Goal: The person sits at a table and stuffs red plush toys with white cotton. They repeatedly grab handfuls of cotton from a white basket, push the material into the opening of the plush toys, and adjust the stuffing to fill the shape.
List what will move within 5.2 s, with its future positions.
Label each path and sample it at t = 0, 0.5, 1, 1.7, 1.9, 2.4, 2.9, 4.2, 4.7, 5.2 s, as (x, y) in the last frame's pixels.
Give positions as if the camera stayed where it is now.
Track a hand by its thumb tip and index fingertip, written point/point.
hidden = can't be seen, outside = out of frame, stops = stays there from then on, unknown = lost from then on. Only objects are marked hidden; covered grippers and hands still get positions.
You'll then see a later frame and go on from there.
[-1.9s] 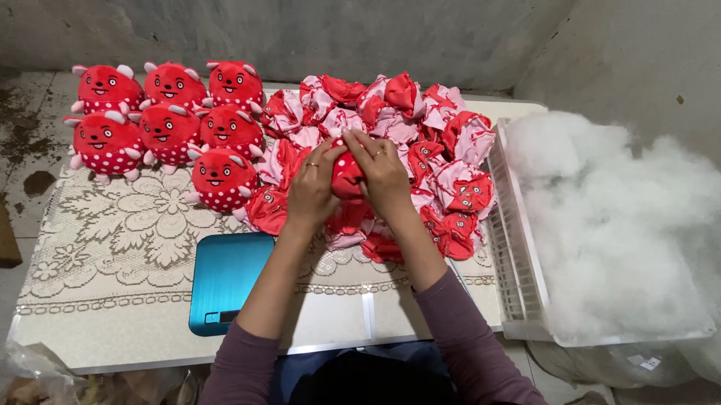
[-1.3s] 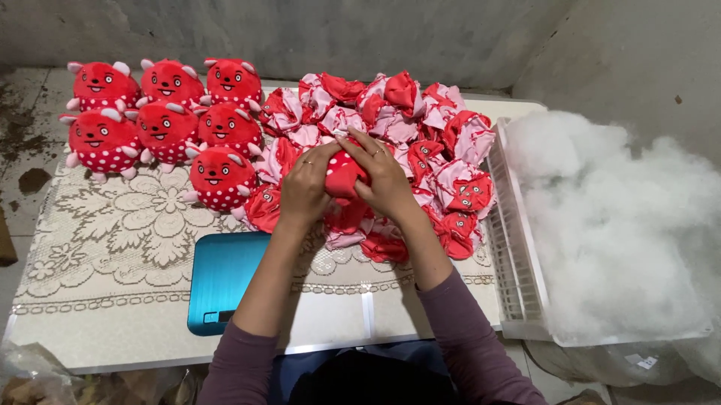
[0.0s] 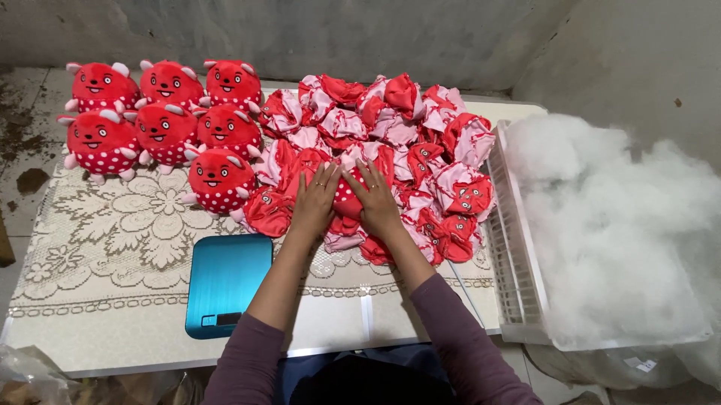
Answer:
red polka-dot plush toy: (348, 194) (346, 197) (348, 198) (440, 197) stops
large wad of white cotton: hidden hidden hidden hidden hidden (538, 211) (533, 220) (540, 250) (535, 247) (544, 256)
left hand: (331, 208)/(341, 167) (329, 209)/(340, 170) (345, 210)/(345, 173) (433, 198)/(435, 163) (467, 202)/(471, 169) (514, 236)/(537, 189) (508, 230)/(533, 200) (509, 235)/(529, 236) (513, 257)/(543, 225) (524, 245)/(540, 246)
right hand: (370, 202)/(343, 170) (367, 213)/(345, 177) (355, 203)/(344, 173) (435, 194)/(442, 168) (470, 199)/(472, 179) (517, 225)/(534, 194) (547, 214)/(549, 205) (569, 226)/(566, 214) (560, 243)/(572, 229) (576, 259)/(577, 235)

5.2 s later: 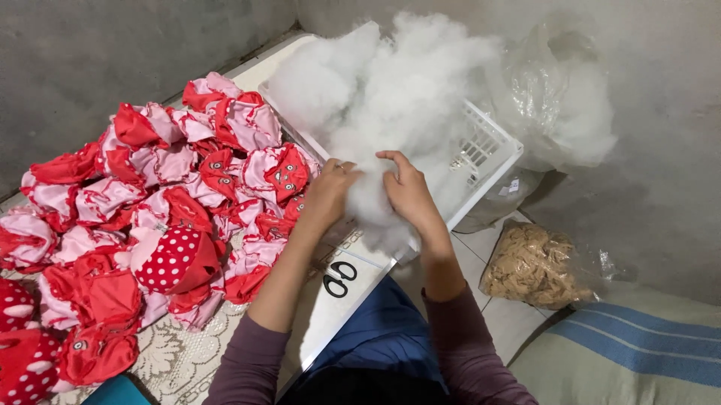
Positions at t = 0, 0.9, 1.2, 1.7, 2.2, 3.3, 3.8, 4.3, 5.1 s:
large wad of white cotton: (370, 191) (318, 197) (322, 202) (330, 197) (337, 189) (132, 213) (143, 211) (95, 224) (50, 255)
left hand: (353, 190)/(364, 183) (303, 174)/(302, 170) (313, 182)/(311, 173) (314, 182)/(312, 169) (331, 187)/(327, 133) (168, 211)/(161, 193) (175, 245)/(159, 217) (209, 246)/(183, 209) (196, 247)/(151, 201)
right hand: (389, 179)/(377, 157) (371, 178)/(376, 175) (354, 170)/(344, 157) (391, 205)/(378, 174) (386, 188)/(356, 159) (258, 167)/(239, 166) (267, 185)/(255, 177) (193, 230)/(184, 211) (186, 216)/(176, 211)

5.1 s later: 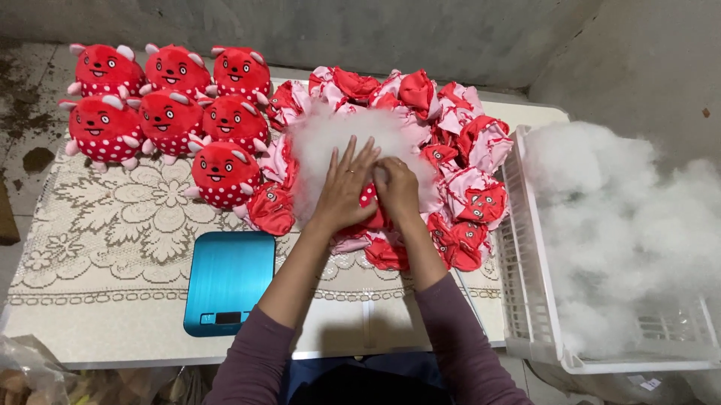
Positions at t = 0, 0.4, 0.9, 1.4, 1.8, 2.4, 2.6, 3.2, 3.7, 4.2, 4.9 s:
red polka-dot plush toy: (366, 199) (361, 201) (360, 210) (360, 213) (352, 217) (355, 227) (357, 223) (343, 208) (363, 175) (369, 176) (368, 170)
large wad of white cotton: (349, 146) (337, 146) (333, 159) (333, 154) (332, 155) (313, 159) stops
small tuft of white cotton: hidden hidden hidden hidden hidden (444, 161) (436, 176) (363, 178) (375, 183) hidden hidden
left hand: (371, 200)/(381, 149) (356, 171)/(358, 167) (371, 215)/(371, 197) (378, 214)/(377, 204) (354, 195)/(361, 187) (347, 207)/(354, 192) (343, 206)/(353, 191) (343, 169)/(340, 167) (362, 166)/(360, 135) (374, 183)/(378, 156) (362, 172)/(363, 141)
right hand: (375, 173)/(373, 164) (391, 166)/(387, 156) (364, 178)/(350, 148) (377, 177)/(364, 167) (376, 184)/(363, 164) (483, 155)/(505, 135) (453, 148)/(466, 137) (376, 197)/(362, 170) (379, 183)/(374, 179) (374, 150)/(375, 138) (376, 160)/(386, 150)

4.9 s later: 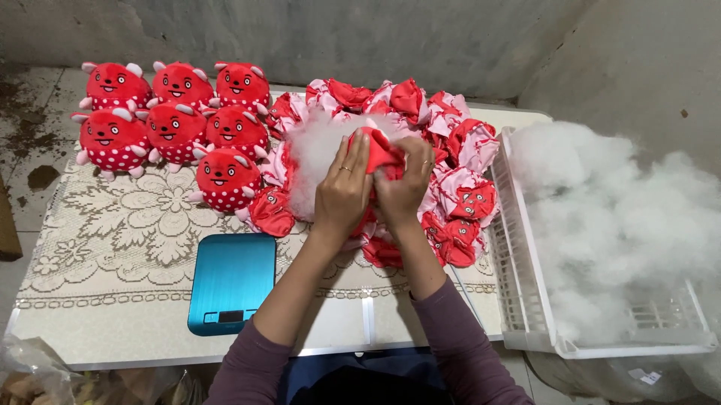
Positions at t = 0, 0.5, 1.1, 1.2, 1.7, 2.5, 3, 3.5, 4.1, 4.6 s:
red polka-dot plush toy: (374, 158) (364, 154) (358, 157) (365, 160) (368, 167) (372, 161) (353, 158) (357, 163) (323, 161) (365, 212)
left hand: (369, 168)/(370, 138) (380, 168)/(360, 123) (362, 175)/(349, 126) (366, 181)/(352, 131) (375, 173)/(367, 139) (365, 173)/(385, 142) (353, 171)/(336, 127) (365, 172)/(354, 156) (318, 167)/(298, 142) (367, 209)/(377, 186)
right hand: (382, 159)/(391, 148) (376, 150)/(377, 127) (372, 174)/(369, 143) (374, 165)/(380, 133) (366, 165)/(369, 154) (365, 165)/(372, 137) (359, 176)/(364, 135) (360, 163)/(366, 158) (353, 193)/(375, 131) (389, 172)/(387, 166)

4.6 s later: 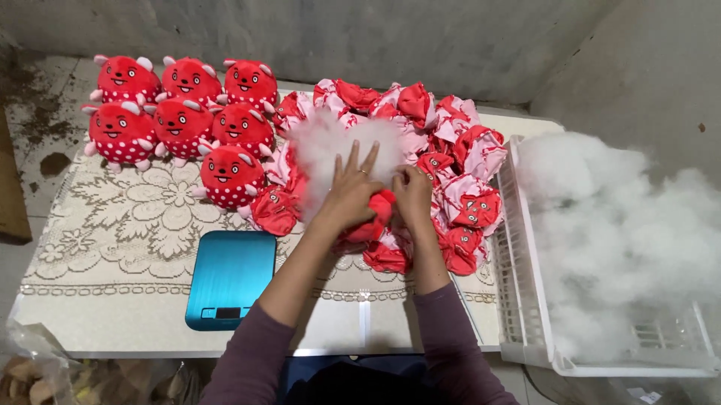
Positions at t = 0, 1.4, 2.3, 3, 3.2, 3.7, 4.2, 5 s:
red polka-dot plush toy: (370, 216) (372, 212) (349, 161) (368, 160) (361, 162) (365, 157) (371, 163) (375, 168)
small tuft of white cotton: hidden (398, 171) (351, 165) (377, 176) (364, 173) (356, 168) hidden hidden
left hand: (371, 213)/(383, 190) (378, 202)/(385, 187) (334, 164)/(332, 113) (358, 183)/(362, 134) (352, 172)/(342, 121) (346, 170)/(340, 122) (374, 179)/(371, 145) (373, 180)/(378, 152)
right hand: (396, 177)/(394, 170) (387, 172)/(395, 163) (348, 189)/(341, 167) (388, 153)/(392, 124) (354, 167)/(375, 139) (360, 164)/(356, 162) (380, 158)/(377, 135) (385, 158)/(397, 169)

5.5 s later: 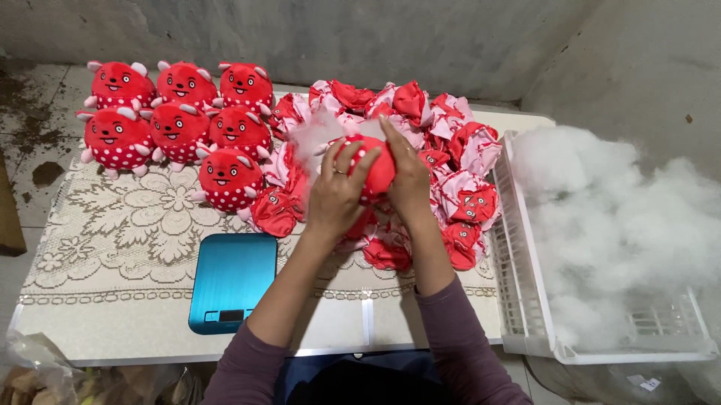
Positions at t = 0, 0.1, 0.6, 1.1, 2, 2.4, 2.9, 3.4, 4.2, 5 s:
red polka-dot plush toy: (364, 168) (369, 167) (356, 155) (367, 174) (371, 177) (363, 178) (366, 174) (369, 176) (367, 178) (354, 171)
left hand: (373, 188)/(375, 149) (375, 190)/(380, 153) (366, 175)/(351, 141) (372, 187)/(377, 157) (369, 186)/(384, 161) (355, 191)/(361, 148) (360, 198)/(374, 150) (361, 194)/(377, 152) (359, 198)/(374, 157) (341, 189)/(354, 144)
right hand: (384, 161)/(383, 121) (385, 154)/(382, 147) (367, 185)/(385, 130) (382, 166)/(378, 151) (373, 166)/(378, 157) (356, 196)/(363, 141) (362, 177)/(376, 150) (361, 174)/(374, 160) (367, 175)/(374, 159) (369, 172)/(368, 161)

